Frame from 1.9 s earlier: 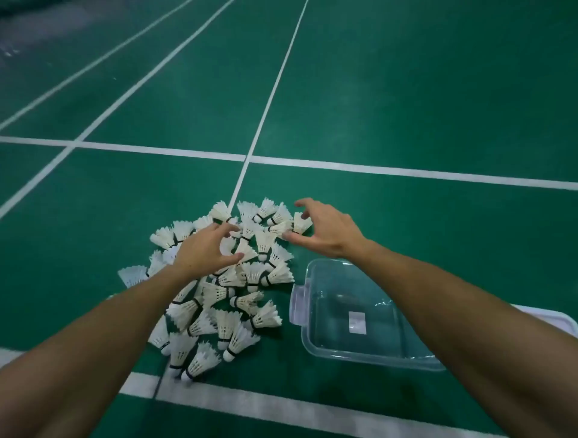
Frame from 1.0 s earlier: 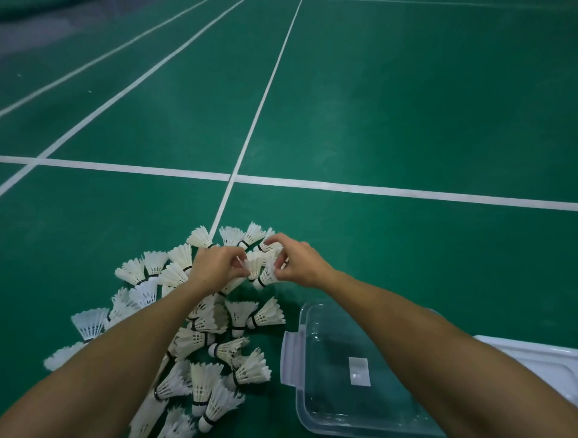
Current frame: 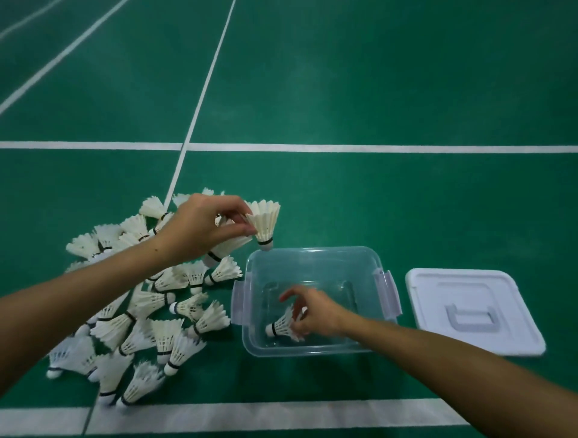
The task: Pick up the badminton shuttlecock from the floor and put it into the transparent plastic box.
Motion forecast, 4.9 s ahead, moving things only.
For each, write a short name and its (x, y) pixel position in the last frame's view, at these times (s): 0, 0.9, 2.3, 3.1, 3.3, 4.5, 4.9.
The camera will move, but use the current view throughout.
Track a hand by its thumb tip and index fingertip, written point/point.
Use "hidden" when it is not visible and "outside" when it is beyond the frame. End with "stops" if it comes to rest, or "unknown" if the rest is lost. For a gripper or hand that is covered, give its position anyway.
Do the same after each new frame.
white feather shuttlecock: (264, 222) (291, 278) (297, 333) stops
white feather shuttlecock: (226, 247) hidden (276, 283) (337, 303) (336, 312) (314, 333) (314, 333)
left hand: (255, 231)/(251, 223) (292, 266)/(299, 261) (304, 256)/(310, 237) (320, 300)/(315, 280) (311, 329)/(312, 293) (313, 294)/(307, 261) (199, 267)/(192, 244)
right hand: (296, 328)/(284, 300) (309, 275)/(302, 255) (309, 298)/(313, 267) (344, 309)/(340, 272) (343, 314)/(336, 285) (326, 314)/(327, 275) (260, 237)/(259, 209)

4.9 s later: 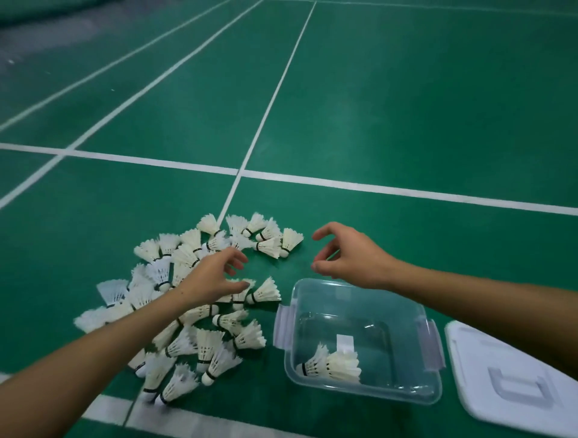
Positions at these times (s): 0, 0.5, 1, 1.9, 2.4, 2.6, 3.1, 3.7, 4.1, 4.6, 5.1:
white feather shuttlecock: (265, 293) (265, 293) (263, 291) (384, 275) (408, 315) (408, 319) (402, 336) (363, 365) (359, 363) (369, 356) (369, 356)
white feather shuttlecock: (242, 293) (242, 293) (238, 292) (348, 286) (355, 354) (356, 342) (354, 346) (349, 348) (356, 329) (370, 324) (406, 322)
white feather shuttlecock: hidden hidden hidden (313, 294) (320, 337) (320, 341) (315, 342) (308, 346) (310, 332) (319, 320) (319, 320)
left hand: (250, 285)/(246, 263) (234, 305)/(245, 272) (237, 299)/(229, 289) (348, 270)/(354, 260) (380, 341)/(380, 330) (376, 353)/(377, 337) (367, 367)/(357, 353) (361, 374)/(356, 362) (367, 354)/(370, 327) (378, 342)/(386, 300) (376, 335)/(381, 297)
right hand: (313, 266)/(314, 241) (266, 283)/(266, 252) (271, 291)/(267, 266) (402, 282)/(402, 250) (421, 323)/(426, 293) (424, 324)/(431, 295) (411, 344)/(411, 307) (371, 374)/(366, 333) (366, 375)/(364, 334) (374, 318)/(374, 290) (419, 326)/(418, 302)

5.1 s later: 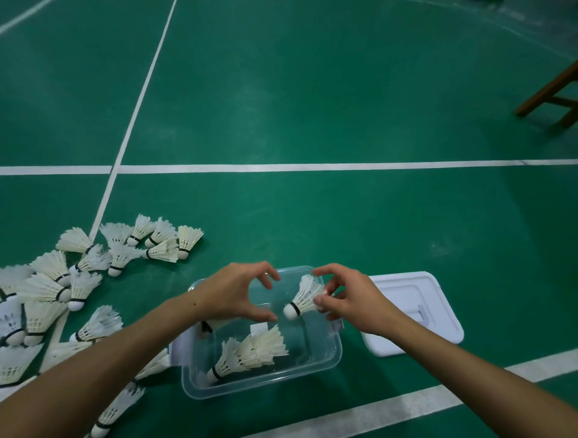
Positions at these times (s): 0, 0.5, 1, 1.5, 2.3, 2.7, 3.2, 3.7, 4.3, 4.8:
white feather shuttlecock: (305, 297) (297, 316) (284, 336) (285, 343) stops
white feather shuttlecock: (217, 323) hidden hidden hidden (262, 325) (310, 305) (309, 300) (284, 329) (296, 341) (297, 347)
left hand: (278, 320)/(280, 279) (281, 348)/(281, 311) (277, 354)/(281, 311) (278, 349)/(282, 323) (298, 269)/(294, 249) (298, 319)/(293, 297) (291, 350)/(293, 316) (286, 352)/(291, 307) (297, 354)/(293, 328) (297, 328)/(286, 287)
right hand: (317, 297)/(314, 274) (305, 310)/(300, 281) (287, 332)/(284, 298) (291, 335)/(288, 291) (275, 320)/(279, 280) (315, 303)/(319, 275) (312, 304)/(315, 275) (291, 332)/(290, 293) (311, 305)/(312, 266) (307, 266)/(308, 236)

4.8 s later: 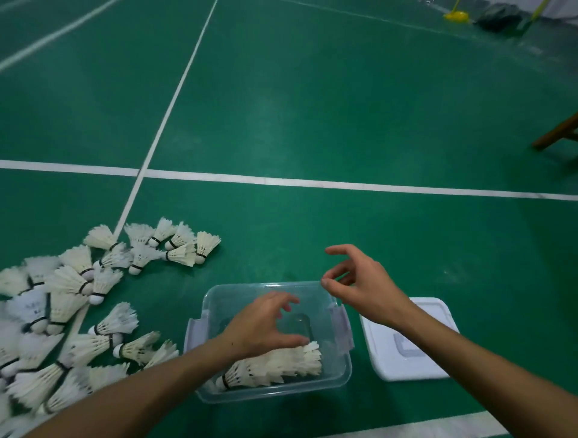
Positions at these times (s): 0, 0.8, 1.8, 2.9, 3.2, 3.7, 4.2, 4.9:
white feather shuttlecock: (206, 246) (206, 246) (222, 242) (234, 332) stops
white feather shuttlecock: (182, 256) (182, 256) (187, 243) (215, 269) (213, 280) (246, 293) (273, 320) (264, 321)
white feather shuttlecock: (142, 258) (142, 258) (166, 284) (176, 322) (168, 335) (201, 342) (191, 335) (186, 341)
left hand: (309, 341)/(299, 301) (156, 262)/(150, 235) (191, 260)/(189, 256) (214, 287)/(204, 280) (212, 299)/(203, 291) (249, 311)/(242, 301) (230, 300)/(231, 275) (228, 303)/(227, 280)
right hand: (323, 281)/(326, 253) (195, 246)/(197, 224) (227, 244)/(223, 217) (243, 338)/(246, 329) (247, 337)/(250, 317) (255, 317)/(253, 289) (280, 326)/(283, 314) (269, 323)/(274, 312)

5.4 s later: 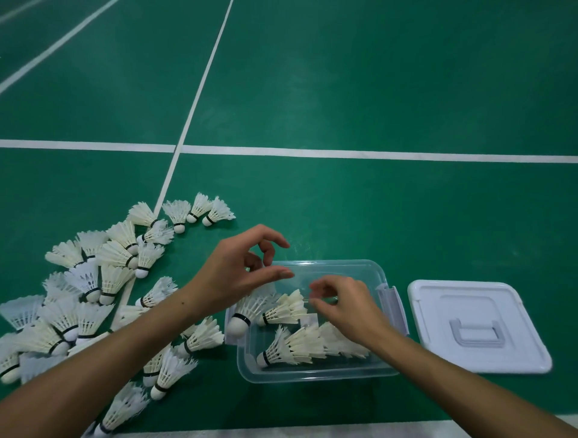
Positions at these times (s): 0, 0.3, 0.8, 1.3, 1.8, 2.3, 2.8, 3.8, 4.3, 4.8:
white feather shuttlecock: (250, 311) (282, 299) (341, 294) (315, 305) (307, 307) stops
white feather shuttlecock: (179, 323) (179, 323) (179, 323) (179, 323) (179, 323) (179, 323) (179, 323) (192, 268) (310, 249) (351, 298)
white feather shuttlecock: (158, 294) (158, 294) (158, 294) (158, 294) (158, 294) (158, 294) (158, 294) (164, 274) (185, 254) (297, 273)
white feather shuttlecock: hidden hidden (139, 318) (139, 318) (139, 318) (139, 318) (139, 318) (163, 293) (179, 283) (282, 309)
left hand: (289, 276)/(286, 249) (320, 256)/(310, 233) (320, 311)/(316, 278) (310, 324)/(306, 279) (315, 327)/(311, 277) (192, 290)/(179, 256) (135, 318)/(136, 281) (175, 286)/(154, 257) (196, 259)/(179, 226) (309, 297)/(310, 240)
right hand: (310, 300)/(310, 286) (292, 305)/(295, 275) (347, 301)/(351, 285) (314, 313)/(319, 296) (314, 321)/(315, 298) (254, 292)/(251, 265) (155, 314)/(155, 286) (200, 262)/(193, 239) (321, 251)/(321, 223) (355, 298)/(353, 275)

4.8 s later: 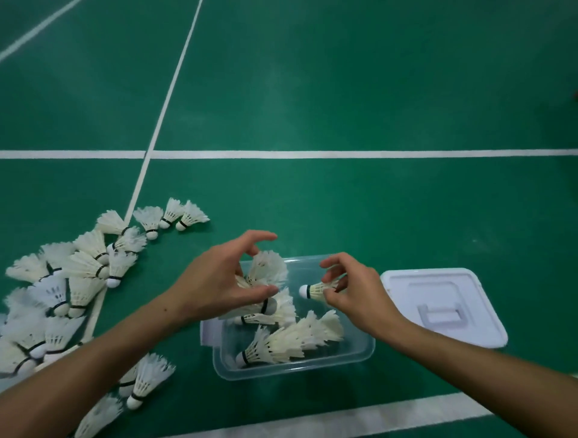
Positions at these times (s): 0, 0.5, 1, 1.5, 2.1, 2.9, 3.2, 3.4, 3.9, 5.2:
white feather shuttlecock: (322, 291) (305, 298) (289, 305) (290, 305) hidden hidden hidden hidden hidden hidden
white feather shuttlecock: (266, 270) (273, 271) (264, 277) (265, 282) (306, 284) (316, 286) (307, 291) (303, 294) (311, 298) (311, 298)
white feather shuttlecock: (253, 305) (260, 306) (252, 310) (251, 311) (277, 305) (269, 326) (264, 334) (263, 334) (283, 319) (346, 269)
left hand: (278, 292)/(277, 238) (281, 293)/(276, 241) (273, 301)/(268, 247) (273, 304)/(269, 250) (303, 291)/(299, 252) (300, 307)/(302, 290) (297, 312)/(299, 288) (298, 311)/(299, 285) (310, 282)/(301, 266) (326, 305)/(316, 273)
right hand: (326, 291)/(322, 269) (311, 299)/(303, 275) (301, 304)/(293, 291) (303, 305)/(295, 289) (320, 288)/(317, 270) (321, 289)/(318, 279) (312, 294)/(312, 283) (316, 297)/(313, 289) (320, 301)/(319, 272) (342, 278)/(352, 272)

